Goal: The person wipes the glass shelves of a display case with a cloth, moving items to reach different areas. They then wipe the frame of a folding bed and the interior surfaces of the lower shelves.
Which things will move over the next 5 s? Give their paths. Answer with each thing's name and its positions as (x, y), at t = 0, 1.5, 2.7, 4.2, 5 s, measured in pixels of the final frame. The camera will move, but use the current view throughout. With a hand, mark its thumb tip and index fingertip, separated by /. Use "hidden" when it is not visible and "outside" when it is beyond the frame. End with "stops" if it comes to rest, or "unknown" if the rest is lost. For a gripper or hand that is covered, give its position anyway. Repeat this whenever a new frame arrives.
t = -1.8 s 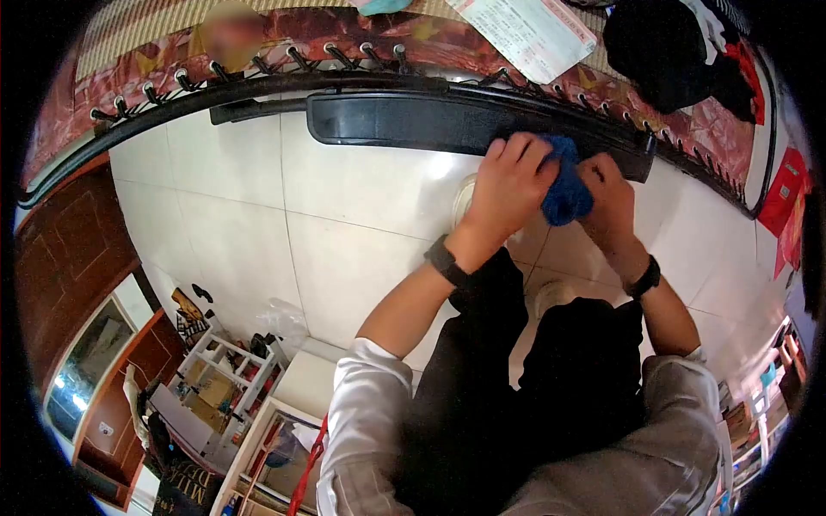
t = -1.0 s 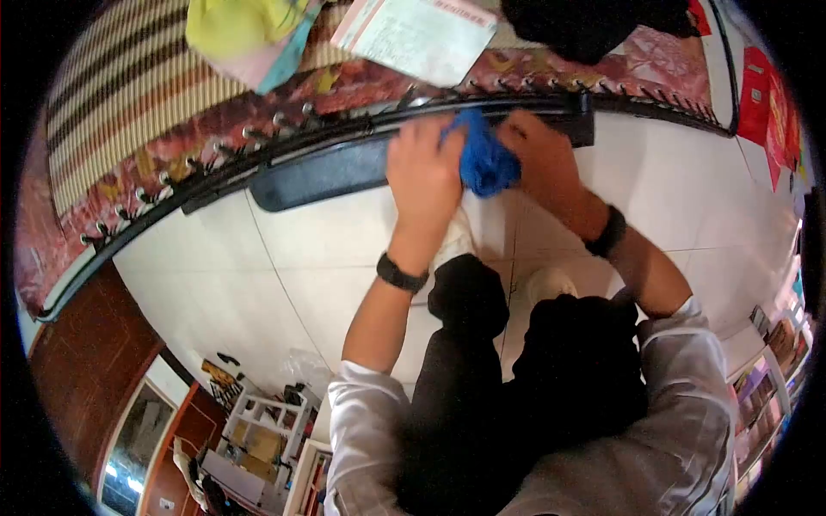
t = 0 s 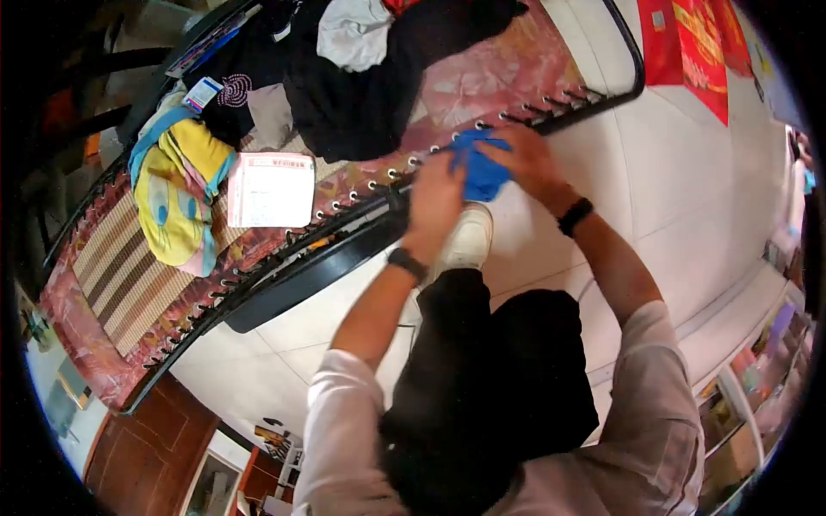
blue cloth: (479, 164) (513, 129) (494, 200) (435, 374) outside
left hand: (455, 180)/(461, 160) (489, 143)/(493, 126) (470, 210)/(473, 198) (434, 396)/(403, 380) outside
right hand: (502, 156)/(481, 141) (533, 117)/(516, 107) (516, 189)/(497, 180) (454, 358)/(417, 351) outside

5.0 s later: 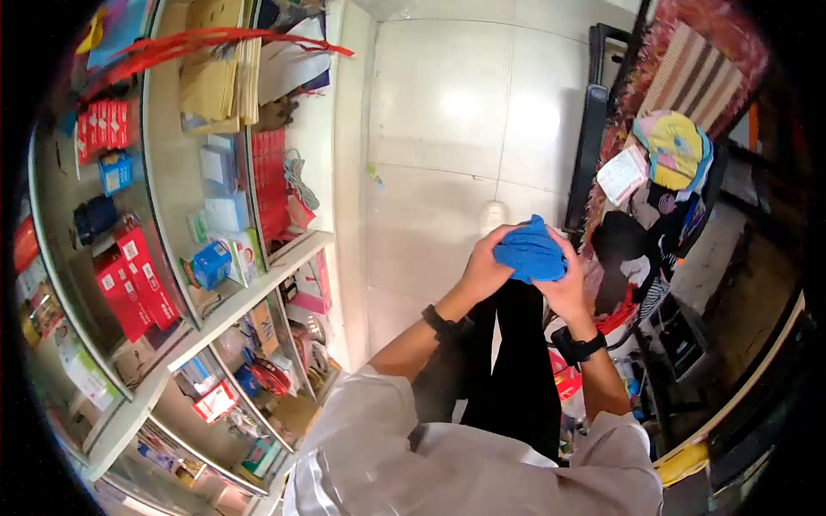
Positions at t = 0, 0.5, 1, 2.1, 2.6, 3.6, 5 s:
blue cloth: (530, 252) (395, 140) (360, 135) (349, 148) (350, 188) (353, 136) (355, 148)
left hand: (524, 259)/(528, 229) (402, 154)/(392, 140) (348, 138)/(357, 137) (343, 158)/(345, 158) (344, 199)/(346, 195) (346, 146)/(348, 146) (348, 159)/(348, 158)
right hand: (528, 269)/(546, 226) (402, 145)/(390, 121) (356, 128)/(361, 117) (344, 143)/(346, 138) (345, 179)/(344, 175) (347, 126)/(348, 125) (350, 140)/(352, 138)

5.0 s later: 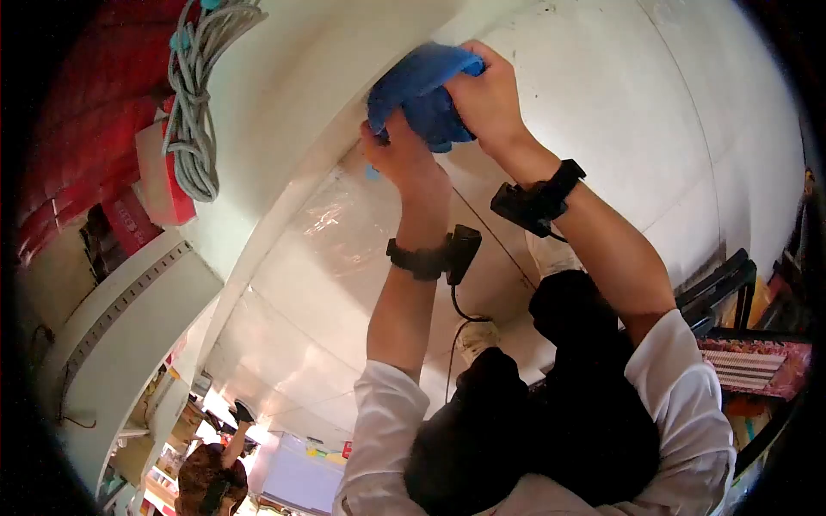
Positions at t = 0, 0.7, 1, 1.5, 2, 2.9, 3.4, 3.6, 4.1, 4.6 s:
blue cloth: (422, 93) (417, 102) (447, 57) (488, 22) (517, 9) (538, 9) (548, 10) (548, 14) outside outside
left hand: (382, 104)/(380, 97) (383, 113)/(382, 110) (403, 67)/(399, 52) (452, 25)/(457, 24) (484, 13)/(482, 13) outside/(508, 8) (511, 4)/(514, 15) (507, 17)/(513, 23) outside outside
right hand: (433, 67)/(440, 66) (425, 80)/(430, 76) (469, 26)/(472, 19) (527, 10)/outside outside outside outside outside outside outside

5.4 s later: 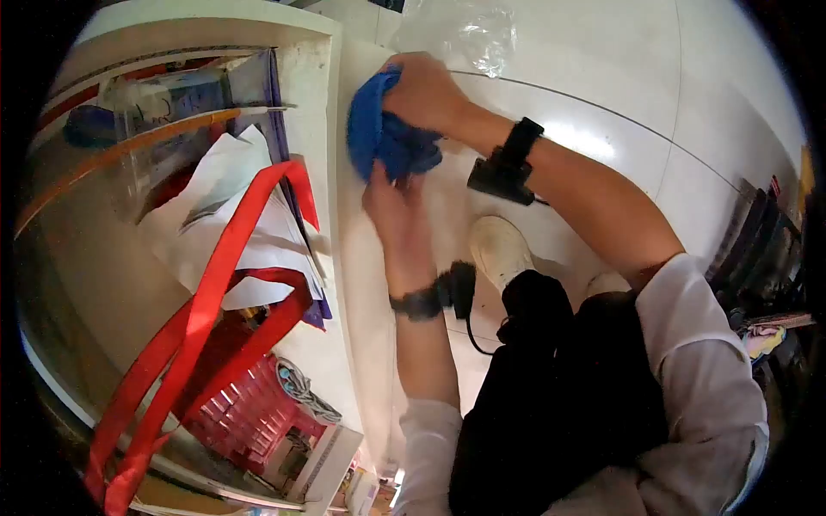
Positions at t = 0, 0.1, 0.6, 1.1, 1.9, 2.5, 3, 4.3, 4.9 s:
blue cloth: (387, 129) (404, 115) (377, 89) (372, 88) (396, 184) (406, 154) (408, 171) (425, 204) hidden
left hand: (377, 161)/(383, 145) (392, 132)/(398, 122) (362, 114)/(373, 102) (365, 117)/(376, 108) (393, 201)/(402, 188) (403, 174)/(409, 163) (398, 202)/(395, 187) (407, 229)/(405, 212) unknown
right hand: (386, 93)/(387, 76) (402, 84)/(405, 72) (372, 43)/(373, 30) (385, 51)/(369, 32) (407, 155)/(396, 144) (422, 129)/(409, 117) (424, 153)/(406, 127) (444, 186)/(434, 155) unknown

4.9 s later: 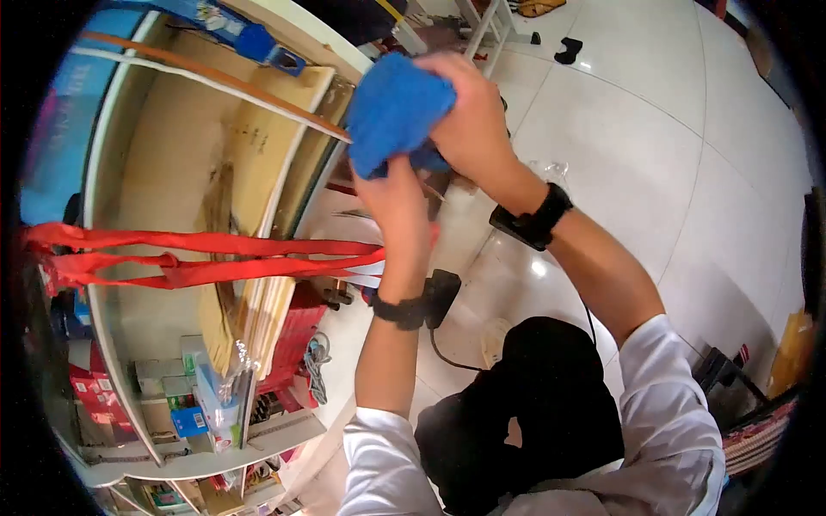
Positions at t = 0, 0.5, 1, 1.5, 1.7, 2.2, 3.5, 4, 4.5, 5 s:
blue cloth: (396, 114) (439, 145) (437, 142) (446, 147) (476, 182) (458, 161) (455, 260) (443, 308) (384, 359) (394, 354)
left hand: (400, 141)/(381, 134) (442, 163)/(422, 161) (428, 153)/(421, 146) (443, 162)/(429, 160) (474, 190)/(465, 186) (454, 176)/(440, 166) (446, 269)/(449, 262) (436, 323)/(424, 313) (376, 372)/(381, 363) (389, 365)/(394, 362)
right hand: (418, 99)/(418, 65) (455, 128)/(448, 109) (446, 118)/(444, 103) (458, 128)/(455, 117) (486, 168)/(483, 159) (475, 146)/(471, 133) (467, 248)/(459, 236) (456, 305)/(449, 296) (389, 348)/(386, 338) (389, 351)/(388, 343)

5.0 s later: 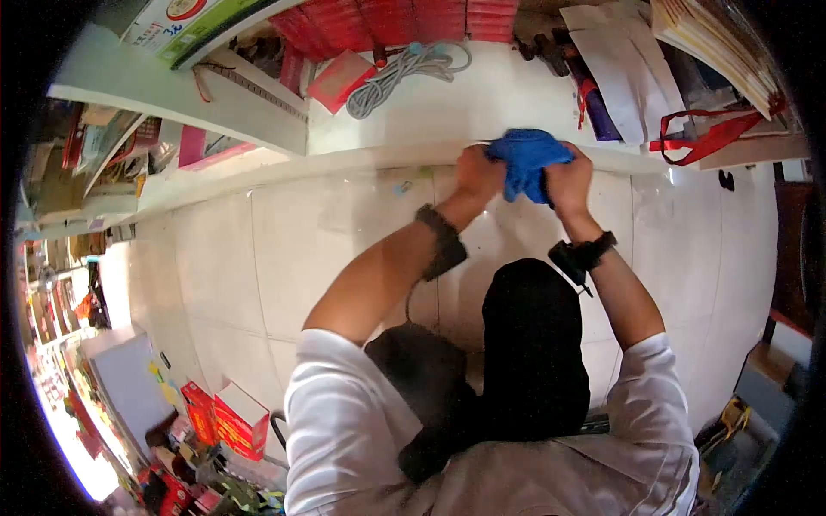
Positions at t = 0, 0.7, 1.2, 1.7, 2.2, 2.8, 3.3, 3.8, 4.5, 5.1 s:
blue cloth: (528, 160) (329, 124) (375, 111) (413, 103) (476, 78) (523, 125) (541, 128) (469, 97) (367, 89) (347, 80)
left hand: (496, 161)/(499, 163) (339, 132)/(344, 125) (321, 134)/(326, 132) (340, 134)/(346, 131) (433, 90)/(430, 55) (500, 137)/(515, 93) (515, 133)/(533, 98) (446, 106)/(450, 72) (355, 108)/(324, 67) (329, 89)/(319, 67)
right hand: (543, 154)/(545, 146) (368, 78)/(365, 66) (383, 56)/(386, 43) (384, 82)/(387, 67) (513, 99)/(508, 56) (543, 144)/(535, 112) (561, 151)/(555, 122) (494, 103)/(476, 77) (394, 87)/(378, 65) (373, 77)/(358, 62)

